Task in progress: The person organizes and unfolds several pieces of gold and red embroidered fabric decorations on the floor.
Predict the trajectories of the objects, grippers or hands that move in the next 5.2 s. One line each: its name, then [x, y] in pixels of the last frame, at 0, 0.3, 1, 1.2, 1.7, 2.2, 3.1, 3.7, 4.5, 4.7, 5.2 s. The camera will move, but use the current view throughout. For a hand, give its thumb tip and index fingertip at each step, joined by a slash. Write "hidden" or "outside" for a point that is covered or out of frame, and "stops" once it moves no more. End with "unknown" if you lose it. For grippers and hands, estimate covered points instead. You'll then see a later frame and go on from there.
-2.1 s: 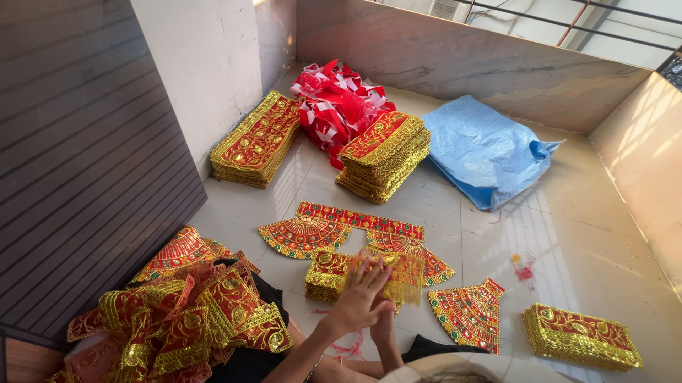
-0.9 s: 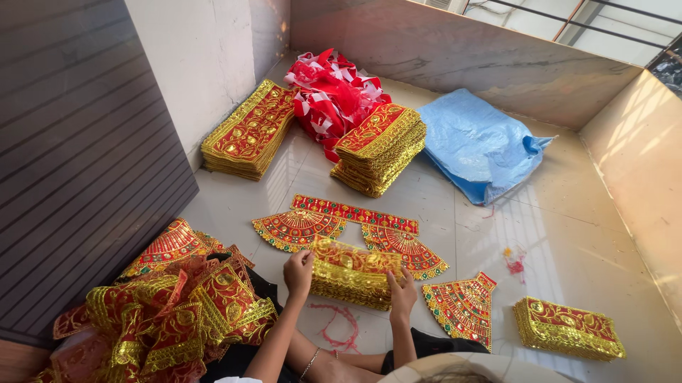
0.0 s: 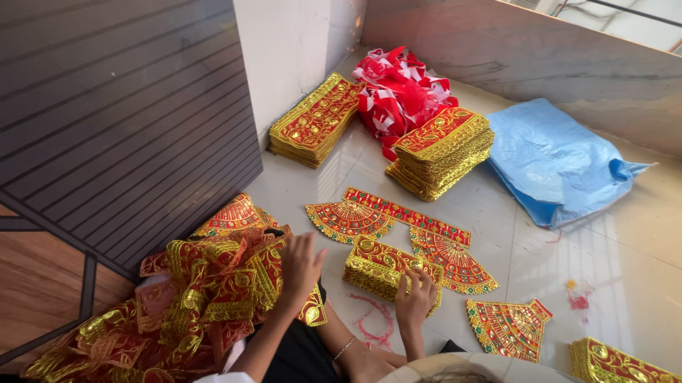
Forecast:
red and gold embroidered fabric strip: [266, 271] [272, 274] [369, 296] [374, 276] [399, 260] [398, 268] [396, 267] [402, 273] [402, 273] [402, 273] hidden
red and gold embroidered fabric strip: hidden hidden hidden hidden [276, 287] [276, 287] [276, 287] [257, 297] [343, 294] [372, 266] [398, 256]
left hand: [327, 250]/[314, 233] [272, 257]/[263, 249] [375, 271]/[380, 269] [376, 242]/[381, 241] [367, 230]/[364, 228] [357, 245]/[352, 244] [356, 248]/[353, 240] [302, 297]/[288, 278] [347, 266]/[357, 257] [363, 239]/[370, 227] [360, 228]/[361, 219]
right hand: [403, 277]/[408, 271] [383, 281]/[384, 275] [384, 311]/[374, 272] [376, 309]/[367, 288] [439, 269]/[438, 270] [431, 274]/[449, 272] [435, 278]/[440, 276] [363, 284]/[362, 279] [347, 331]/[349, 281] [369, 329]/[348, 297] [438, 271]/[434, 265]

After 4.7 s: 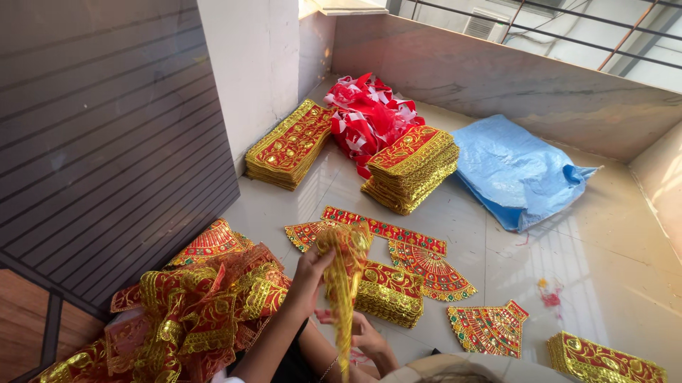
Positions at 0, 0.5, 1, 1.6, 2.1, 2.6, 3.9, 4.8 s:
red and gold embroidered fabric strip: [343, 277] [371, 266] [380, 274] [379, 277] [370, 266] stops
red and gold embroidered fabric strip: hidden hidden hidden hidden hidden hidden [354, 302] [344, 292]
red and gold embroidered fabric strip: hidden hidden hidden hidden hidden hidden [359, 298] [354, 284]
left hand: [336, 253]/[343, 241] [336, 244]/[336, 235] [343, 264]/[343, 251] [342, 269]/[345, 252] [395, 345]/[412, 334] [390, 351]/[403, 331] [358, 260]/[351, 236] [348, 302]/[337, 294]
right hand: [351, 344]/[329, 313] [415, 279]/[412, 274] [410, 280]/[425, 271] [409, 292]/[417, 282] [379, 287]/[384, 277] [305, 305]/[311, 286] [376, 289]/[382, 281] [372, 281]/[378, 270]

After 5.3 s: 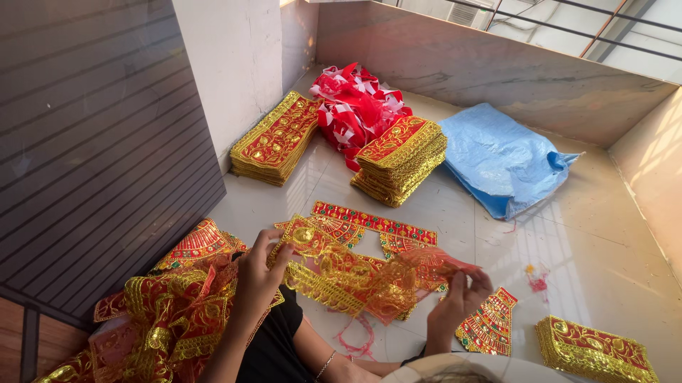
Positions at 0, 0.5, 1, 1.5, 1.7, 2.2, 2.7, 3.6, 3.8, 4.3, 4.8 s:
red and gold embroidered fabric strip: [325, 266] [280, 232] [323, 239] [355, 273] [368, 264] [375, 274] [345, 298] [383, 277] [382, 277] [377, 248] [401, 250]
red and gold embroidered fabric strip: [410, 280] [474, 287] [371, 295] [371, 265] [386, 260] [407, 267] [403, 266] [393, 269] [390, 270] [379, 245] [403, 247]
left hand: [293, 242]/[285, 237] [268, 226]/[279, 219] [321, 234]/[330, 224] [298, 242]/[357, 243] [304, 242]/[351, 243] [351, 253]/[352, 258] [335, 248]/[343, 267] [353, 254]/[360, 249] [363, 246]/[359, 243] [399, 215]/[397, 198] [425, 222]/[425, 202]
right hand: [461, 275]/[476, 272] [493, 293]/[496, 280] [428, 292]/[426, 279] [391, 222]/[397, 239] [416, 228]/[416, 239] [419, 245]/[411, 247] [437, 244]/[430, 244] [436, 260]/[426, 254] [432, 275]/[420, 266] [399, 281]/[391, 267] [388, 281]/[368, 269]

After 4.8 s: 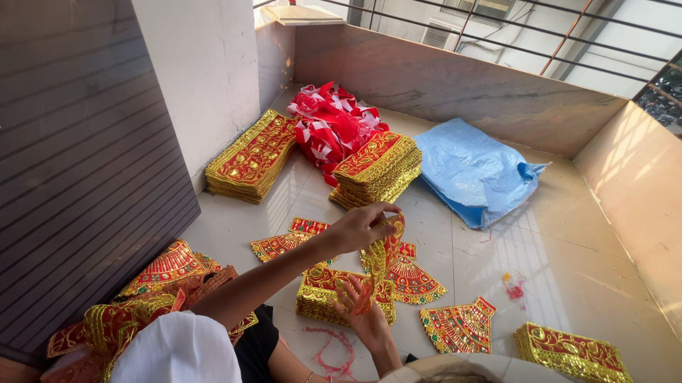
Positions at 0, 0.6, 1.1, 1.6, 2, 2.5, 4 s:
red and gold embroidered fabric strip: [378, 261] [356, 278] [349, 290] [348, 291] hidden hidden hidden
red and gold embroidered fabric strip: [380, 257] [356, 276] [349, 289] [348, 290] [346, 287] [346, 287] hidden
red and gold embroidered fabric strip: [223, 317] [223, 317] [223, 317] [223, 317] [215, 310] [283, 303] [354, 285]
left hand: [397, 232]/[398, 212] [320, 251]/[314, 253] [310, 274]/[304, 272] [308, 273]/[302, 270] [265, 323]/[244, 292] [270, 298]/[276, 295] [319, 270]/[318, 268]
right hand: [368, 292]/[348, 281] [398, 284]/[406, 278] [390, 291]/[402, 284] [386, 294]/[390, 293] [357, 295]/[361, 290] [343, 305]/[337, 303] [401, 284]/[397, 281]

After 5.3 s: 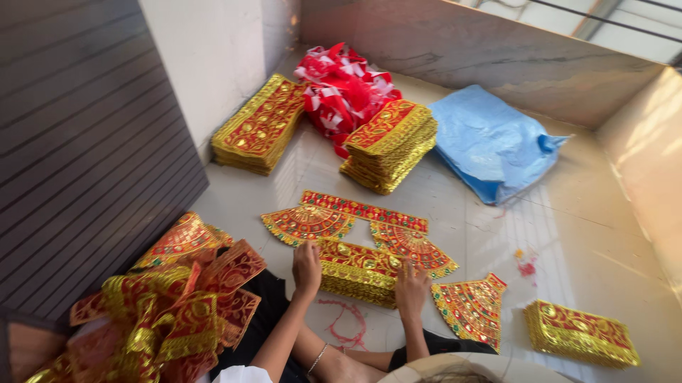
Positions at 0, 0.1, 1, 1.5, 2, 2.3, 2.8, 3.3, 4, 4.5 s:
red and gold embroidered fabric strip: [237, 314] [237, 314] [276, 307] [367, 254] [361, 264] stops
red and gold embroidered fabric strip: [234, 267] [234, 267] [234, 267] [234, 267] [234, 267] [234, 267] [244, 259] [320, 292] [337, 314] [324, 321]
left hand: [318, 247]/[314, 248] [319, 254]/[311, 252] [306, 297]/[308, 291] [338, 225]/[344, 224] [323, 246]/[318, 245] [322, 249]/[315, 246] [258, 266]/[247, 242] [322, 278]/[328, 280] [333, 308]/[336, 306] [321, 301]/[329, 299]
right hand: [398, 267]/[402, 256] [397, 268]/[404, 255] [341, 294]/[329, 286] [407, 266]/[403, 255] [395, 261]/[412, 255] [393, 265]/[402, 261] [391, 265]/[396, 258] [363, 294]/[361, 263] [395, 275]/[386, 283] [409, 272]/[398, 286]

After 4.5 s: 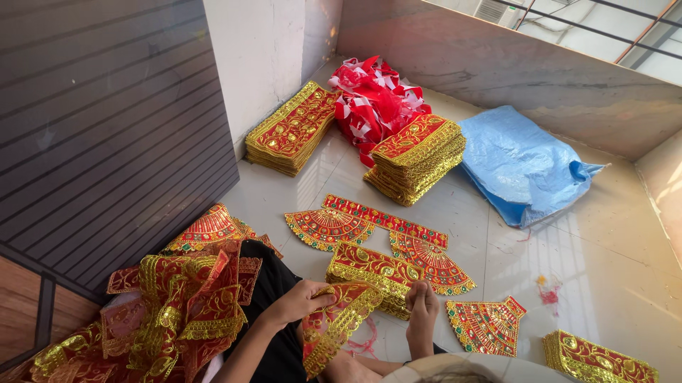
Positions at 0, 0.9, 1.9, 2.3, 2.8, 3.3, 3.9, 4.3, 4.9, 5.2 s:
red and gold embroidered fabric strip: [337, 319] [290, 322] [375, 263] [380, 265] [375, 270] stops
red and gold embroidered fabric strip: [247, 279] [247, 279] [247, 279] [247, 279] [247, 279] [241, 269] [309, 276] [318, 326] [306, 321] [305, 318]
left hand: [336, 299]/[343, 299] [320, 279]/[326, 273] [353, 232]/[349, 228] [344, 246]/[347, 239] [342, 246]/[340, 242] [254, 270]/[247, 274] [316, 258]/[320, 253] [339, 286]/[341, 288] [334, 288]/[336, 287] [346, 269]/[347, 263]
right hand: [425, 280]/[413, 293] [375, 280]/[373, 282] [427, 263]/[435, 253] [416, 271]/[431, 260] [422, 276]/[425, 270] [401, 272]/[401, 268] [374, 273]/[375, 265] [344, 277]/[345, 270] [376, 263]/[376, 262] [343, 278]/[348, 269]

